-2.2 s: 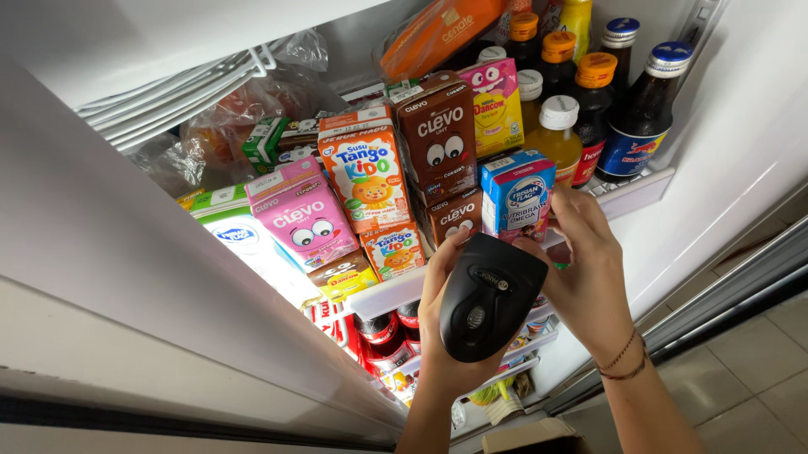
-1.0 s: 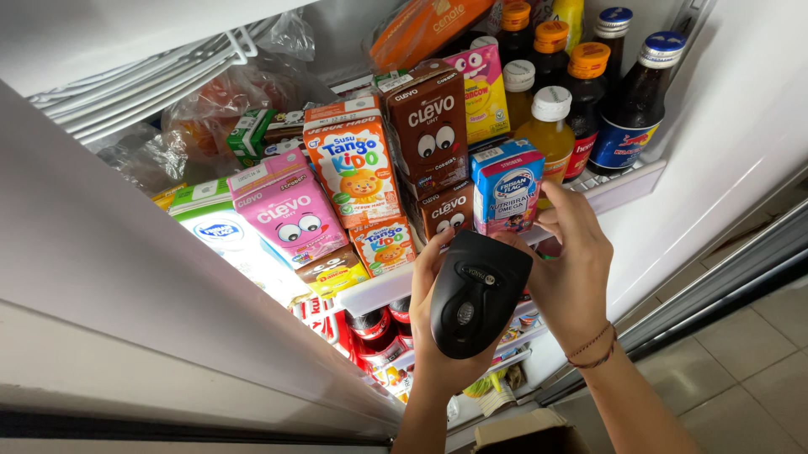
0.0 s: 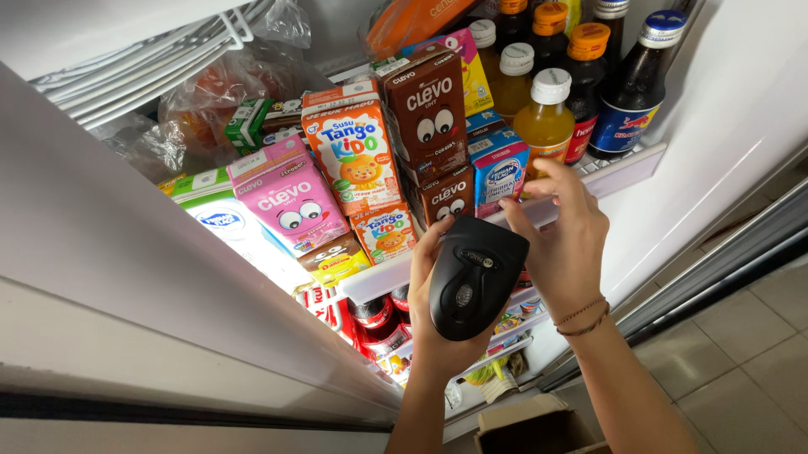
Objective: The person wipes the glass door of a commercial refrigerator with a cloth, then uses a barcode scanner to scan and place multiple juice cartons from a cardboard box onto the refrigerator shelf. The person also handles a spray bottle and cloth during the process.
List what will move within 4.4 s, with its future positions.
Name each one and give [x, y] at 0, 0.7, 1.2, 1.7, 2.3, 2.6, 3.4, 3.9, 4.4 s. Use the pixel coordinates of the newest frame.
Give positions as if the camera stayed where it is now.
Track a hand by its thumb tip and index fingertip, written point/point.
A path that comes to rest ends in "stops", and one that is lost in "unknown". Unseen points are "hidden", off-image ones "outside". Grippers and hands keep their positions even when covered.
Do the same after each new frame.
black barcode scanner: [475, 277] [507, 408] [524, 451] outside outside outside outside [586, 443] [524, 289]
blue Frisian Flag carton: [499, 172] hidden hidden hidden hidden hidden hidden [512, 142] [512, 142]
pink Clevo carton: hidden outside outside outside outside outside outside [652, 362] [592, 87]
left hand: [510, 295]/[496, 257] [532, 432]/[524, 425] outside outside outside outside outside outside/[596, 417] [559, 328]/[519, 244]
right hand: [502, 199]/[536, 161] [587, 374]/[595, 356] outside outside outside/[567, 442] outside/[613, 434] outside/[627, 422] [624, 347]/[664, 300] [572, 116]/[603, 77]

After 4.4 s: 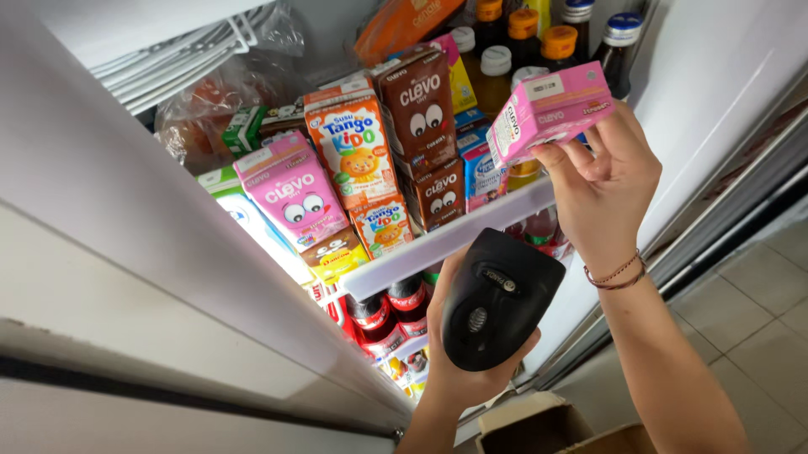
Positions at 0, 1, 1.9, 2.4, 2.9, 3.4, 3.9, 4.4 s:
black barcode scanner: [497, 300] [445, 247] [540, 421] outside outside outside outside outside
pink Clevo carton: [552, 111] [490, 89] hidden hidden hidden hidden hidden hidden
left hand: [532, 335]/[491, 258] [484, 265]/[469, 242] [553, 448]/[548, 440] outside outside outside outside outside
right hand: [531, 144]/[555, 111] [501, 139]/[511, 102] [631, 437]/[642, 426] outside outside outside outside outside

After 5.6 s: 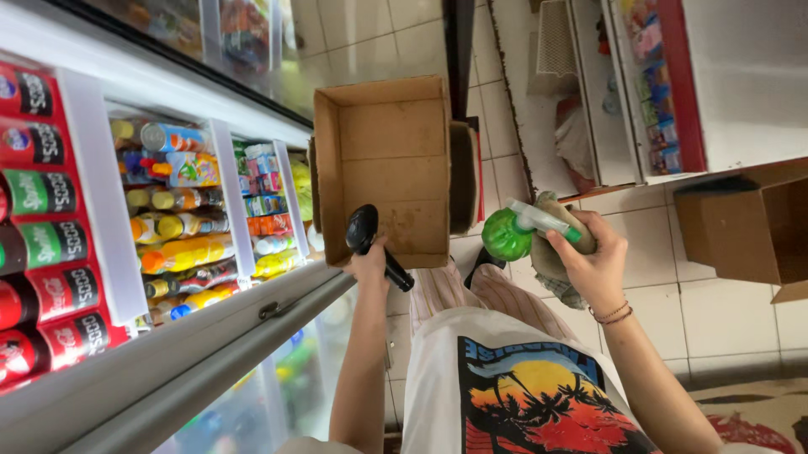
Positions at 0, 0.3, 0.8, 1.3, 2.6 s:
black barcode scanner: [366, 233] [364, 245] [376, 257] [410, 256] [463, 182]
green spray bottle: [515, 231] [485, 227] [490, 220] [539, 236] [572, 241]
gray-green cloth: [555, 256] [521, 252] [524, 250] [598, 278] [645, 307]
shallow cardboard box: [383, 173] [391, 173] [416, 177] [478, 175] [580, 197]
left hand: [386, 235]/[368, 243] [382, 245]/[374, 247] [394, 268]/[382, 261] [426, 275]/[417, 271] [469, 206]/[456, 203]
right hand: [550, 232]/[565, 216] [521, 228]/[534, 213] [519, 233]/[536, 217] [616, 288]/[646, 272] [657, 300]/[691, 295]

